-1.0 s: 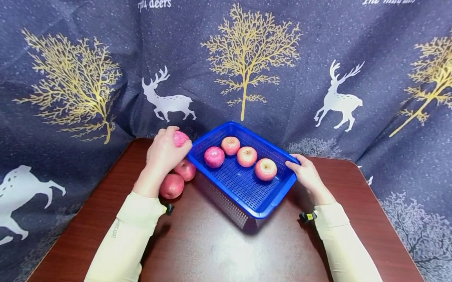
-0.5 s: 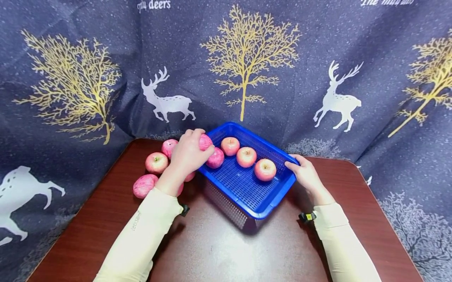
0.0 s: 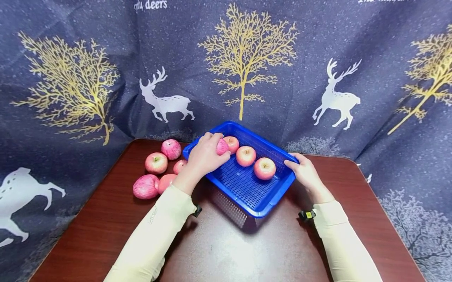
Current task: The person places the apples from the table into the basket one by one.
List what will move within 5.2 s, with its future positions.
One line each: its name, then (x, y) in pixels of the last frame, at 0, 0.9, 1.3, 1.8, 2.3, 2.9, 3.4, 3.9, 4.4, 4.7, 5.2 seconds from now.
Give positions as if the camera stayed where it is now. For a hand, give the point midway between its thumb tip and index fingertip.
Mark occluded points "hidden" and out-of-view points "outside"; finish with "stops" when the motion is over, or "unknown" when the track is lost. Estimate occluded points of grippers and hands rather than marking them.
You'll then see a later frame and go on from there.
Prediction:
pink striped apple: (220, 148) (235, 162) (236, 165) (233, 167) stops
left hand: (224, 144) (242, 162) (242, 167) (240, 172) (239, 175) (238, 175) (238, 171) (244, 162) (237, 144) (218, 136) (186, 137)

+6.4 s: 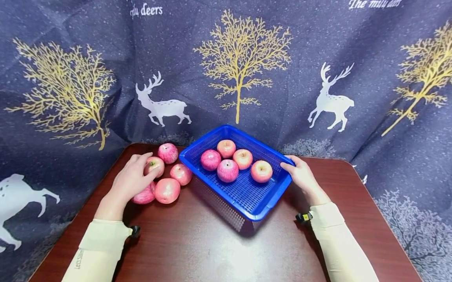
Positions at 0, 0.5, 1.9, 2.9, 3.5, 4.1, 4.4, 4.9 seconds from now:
large pink striped apple: (143, 192) (143, 192) (142, 193) (136, 190) (138, 183) (136, 171) (138, 165) (142, 160)
left hand: (154, 161) (148, 164) (149, 185) (143, 183) (140, 177) (136, 163) (136, 157) (141, 152)

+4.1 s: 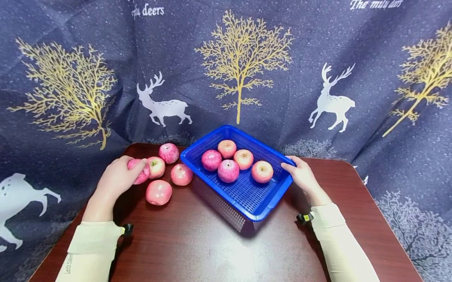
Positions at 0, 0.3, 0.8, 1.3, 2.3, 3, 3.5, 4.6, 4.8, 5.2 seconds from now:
large pink striped apple: (137, 171) (139, 165) (143, 160) (155, 157) (195, 157) (218, 161) (233, 165) (245, 175) (247, 176) (248, 178)
left hand: (137, 163) (137, 157) (142, 152) (153, 147) (193, 145) (218, 148) (233, 151) (252, 166) (254, 169) (257, 179)

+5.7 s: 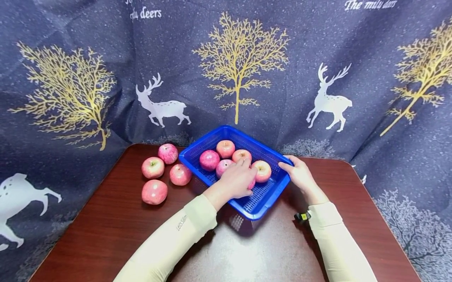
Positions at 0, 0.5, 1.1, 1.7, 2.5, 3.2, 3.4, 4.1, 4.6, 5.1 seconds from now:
left hand: (252, 185) (252, 183) (253, 185) (253, 186) (257, 172) (226, 164) (213, 163) (184, 168) (172, 170) (167, 181)

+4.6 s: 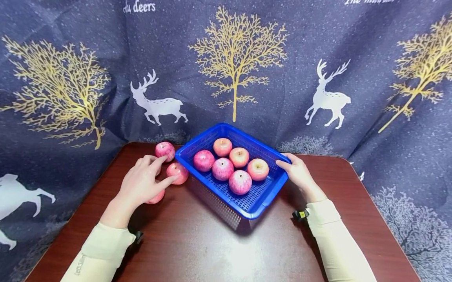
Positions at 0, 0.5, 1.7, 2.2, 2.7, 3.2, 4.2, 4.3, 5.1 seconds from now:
salmon-red apple: (153, 192) (153, 192) (153, 192) (153, 191) (153, 191) (155, 188) (175, 175) (177, 173) (214, 166)
left hand: (169, 169) (163, 180) (161, 193) (160, 193) (160, 193) (162, 193) (181, 175) (182, 173) (220, 166)

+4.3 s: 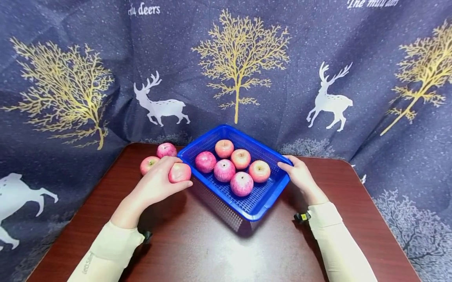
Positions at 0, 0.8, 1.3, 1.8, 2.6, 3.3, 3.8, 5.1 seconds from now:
salmon-red apple: (179, 174) (216, 167) (237, 169) (250, 171) (264, 175) (268, 180) (265, 183) (257, 189)
left hand: (185, 174) (223, 168) (244, 170) (256, 174) (269, 180) (272, 185) (269, 188) (257, 197)

